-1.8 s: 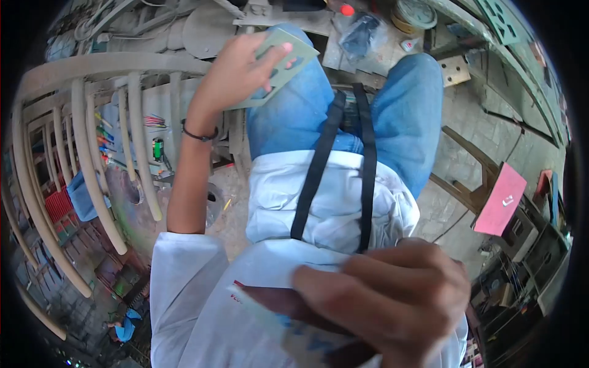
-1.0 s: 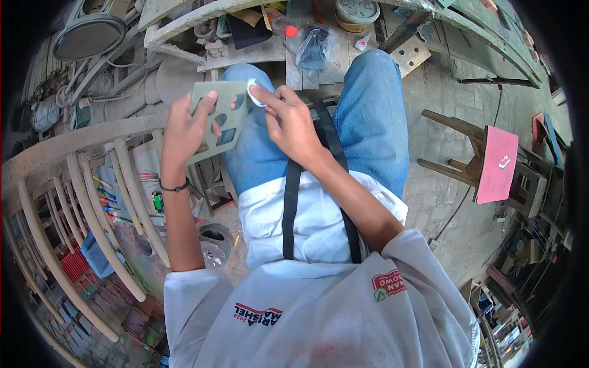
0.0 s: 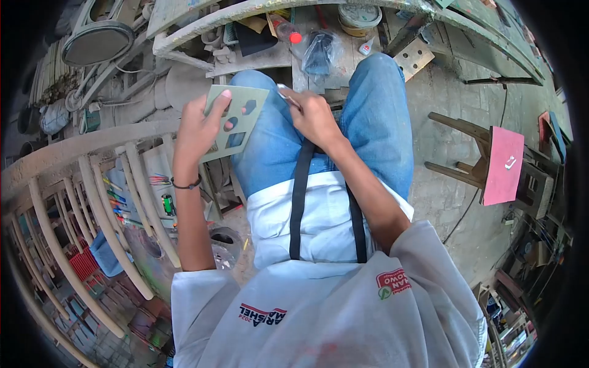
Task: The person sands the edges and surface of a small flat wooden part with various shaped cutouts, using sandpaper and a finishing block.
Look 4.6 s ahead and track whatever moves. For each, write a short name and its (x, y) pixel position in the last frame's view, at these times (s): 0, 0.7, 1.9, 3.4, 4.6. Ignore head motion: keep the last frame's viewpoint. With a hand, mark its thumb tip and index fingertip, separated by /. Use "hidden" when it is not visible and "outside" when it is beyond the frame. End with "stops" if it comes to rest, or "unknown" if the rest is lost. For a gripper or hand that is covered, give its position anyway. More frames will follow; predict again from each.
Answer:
green wooden plate with shaped cutouts: (232, 121) (228, 121) (239, 136) (244, 144) (249, 140)
folded brown sandpaper: (288, 98) (282, 99) (286, 111) (292, 128) (279, 138)
left hand: (229, 92)/(234, 101) (201, 84)/(211, 104) (212, 145)/(219, 143) (261, 145)/(256, 130) (260, 148)/(246, 116)
right hand: (294, 106)/(282, 89) (274, 106)/(268, 88) (273, 118)/(257, 100) (285, 141)/(259, 140) (283, 141)/(258, 132)

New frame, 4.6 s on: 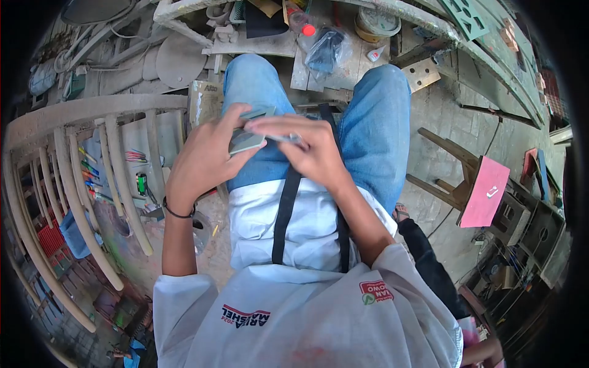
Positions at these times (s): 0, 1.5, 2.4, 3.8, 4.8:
green wooden plate with shaped cutouts: (247, 134) (244, 129) (238, 117) (219, 89) (228, 106)
folded brown sandpaper: (281, 137) (285, 116) (299, 107) (240, 91) (267, 84)
left hand: (258, 144)/(249, 107) (252, 137)/(244, 110) (237, 124)/(244, 104) (236, 93)/(239, 90) (223, 80)/(226, 87)
right hand: (284, 142)/(259, 127) (287, 123)/(264, 109) (295, 113)/(286, 94) (256, 116)/(240, 82) (270, 100)/(263, 77)

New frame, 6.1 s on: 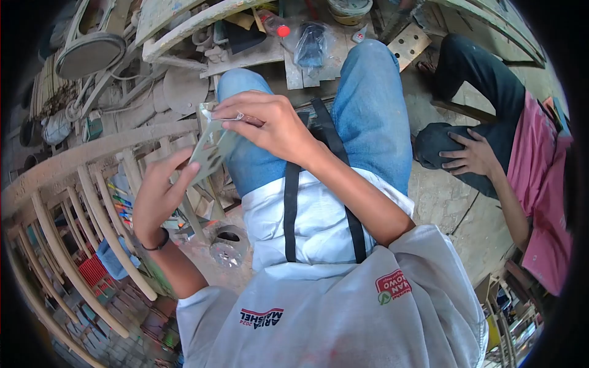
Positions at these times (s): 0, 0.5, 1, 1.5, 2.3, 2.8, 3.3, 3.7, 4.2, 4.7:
green wooden plate with shaped cutouts: (212, 150) (235, 141) (223, 152) (233, 145) (228, 137) (213, 138) (218, 128) (230, 130) (229, 132) (220, 147)
folded brown sandpaper: (235, 118) (256, 122) (248, 147) (271, 125) (256, 116) (224, 135) (228, 126) (256, 113) (250, 112) (238, 121)
left hand: (195, 163)/(198, 150) (229, 137)/(228, 135) (230, 153)/(226, 150) (227, 153)/(227, 148) (218, 137)/(219, 145) (221, 134)/(224, 149) (226, 125)/(226, 145) (218, 123)/(221, 143) (219, 122)/(221, 144) (204, 134)/(218, 141)
right hand: (228, 125)/(219, 113) (262, 126)/(238, 118) (254, 149)/(224, 140) (281, 126)/(256, 118) (268, 128)/(248, 111) (247, 141)/(217, 123) (250, 133)/(221, 116) (263, 121)/(244, 104) (264, 126)/(248, 112) (263, 124)/(242, 111)

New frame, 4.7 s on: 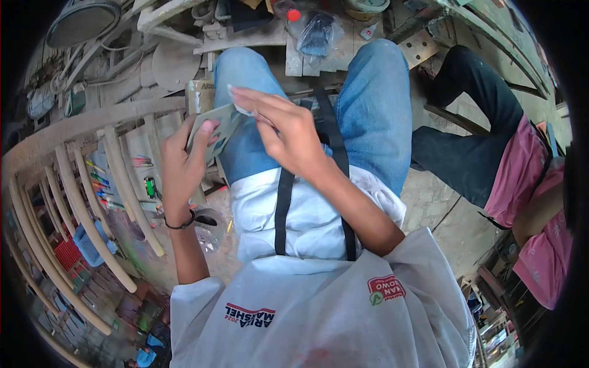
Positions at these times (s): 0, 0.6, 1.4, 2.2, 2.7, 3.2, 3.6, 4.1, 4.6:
green wooden plate with shaped cutouts: (216, 132) (214, 128) (214, 151) (208, 136) (219, 137) (228, 138) (220, 146) (221, 134) (230, 114)
folded brown sandpaper: (242, 105) (272, 96) (243, 121) (231, 130) (241, 101) (265, 105) (249, 135) (284, 105) (304, 88)
left hand: (201, 116)/(214, 125) (194, 119)/(206, 135) (195, 170)/(202, 141) (216, 128)/(217, 130) (205, 139)/(211, 133) (218, 148)/(218, 134) (223, 144)/(210, 124) (207, 128)/(211, 132) (167, 116)/(193, 116)
right hand: (270, 111)/(249, 95) (284, 106)/(268, 92) (260, 131)/(233, 110) (257, 132)/(230, 104) (264, 113)/(243, 93) (277, 112)/(253, 103) (255, 139)/(226, 126) (293, 106)/(271, 96) (298, 102)/(290, 73)

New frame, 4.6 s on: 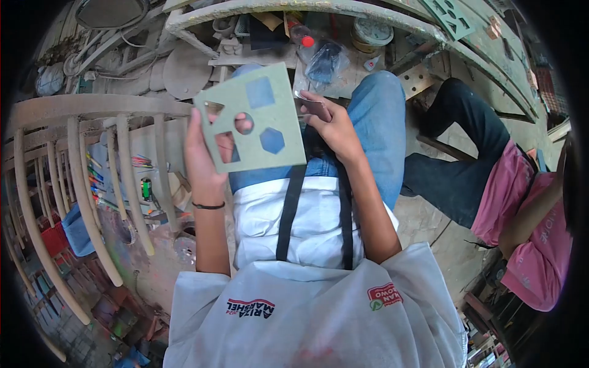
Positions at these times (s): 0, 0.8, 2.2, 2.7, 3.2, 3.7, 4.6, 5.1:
green wooden plate with shaped cutouts: (248, 120) (244, 140) (254, 146) (256, 146) (251, 149) (255, 149) (252, 130) (248, 118)
folded brown sandpaper: (313, 108) (287, 134) (286, 135) (287, 133) (284, 133) (287, 133) (292, 130) (293, 126)
left hand: (191, 112)/(215, 115) (260, 118)/(275, 125) (254, 120)/(263, 122) (259, 116)/(272, 126) (258, 121)/(259, 112) (256, 124)/(265, 115) (268, 119)/(268, 107) (263, 108)/(275, 92)
right hand: (307, 119)/(302, 93) (275, 139)/(267, 130) (274, 139)/(270, 133) (276, 134)/(277, 140) (274, 135)/(270, 124) (276, 136)/(271, 122) (280, 136)/(279, 118) (281, 131)/(286, 109)

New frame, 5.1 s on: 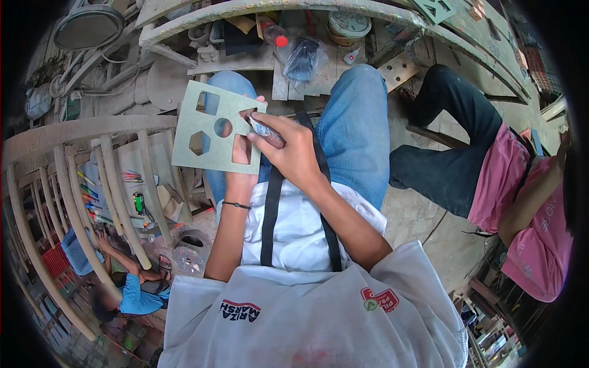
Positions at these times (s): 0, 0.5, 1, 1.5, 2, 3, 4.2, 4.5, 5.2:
green wooden plate with shaped cutouts: (221, 128) (234, 115) (233, 111) (264, 107) (251, 107) (235, 112) (230, 112) (229, 114) (234, 111)
folded brown sandpaper: (266, 132) (271, 127) (274, 126) (277, 129) (277, 119) (272, 131) (265, 122) (264, 127) (270, 119)
left hand: (234, 117)/(247, 99) (216, 123)/(238, 103) (214, 139)/(242, 93) (279, 143)/(262, 94) (255, 133)/(250, 95) (230, 128)/(239, 95) (210, 122)/(237, 95) (210, 121)/(238, 94) (210, 119)/(245, 94)
right hand: (255, 138)/(257, 115) (258, 132)/(262, 110) (265, 131)/(262, 123) (272, 134)/(273, 140) (269, 131)/(265, 134) (267, 138)/(257, 125) (273, 136)/(261, 123) (271, 140)/(261, 127) (279, 130)/(266, 117)

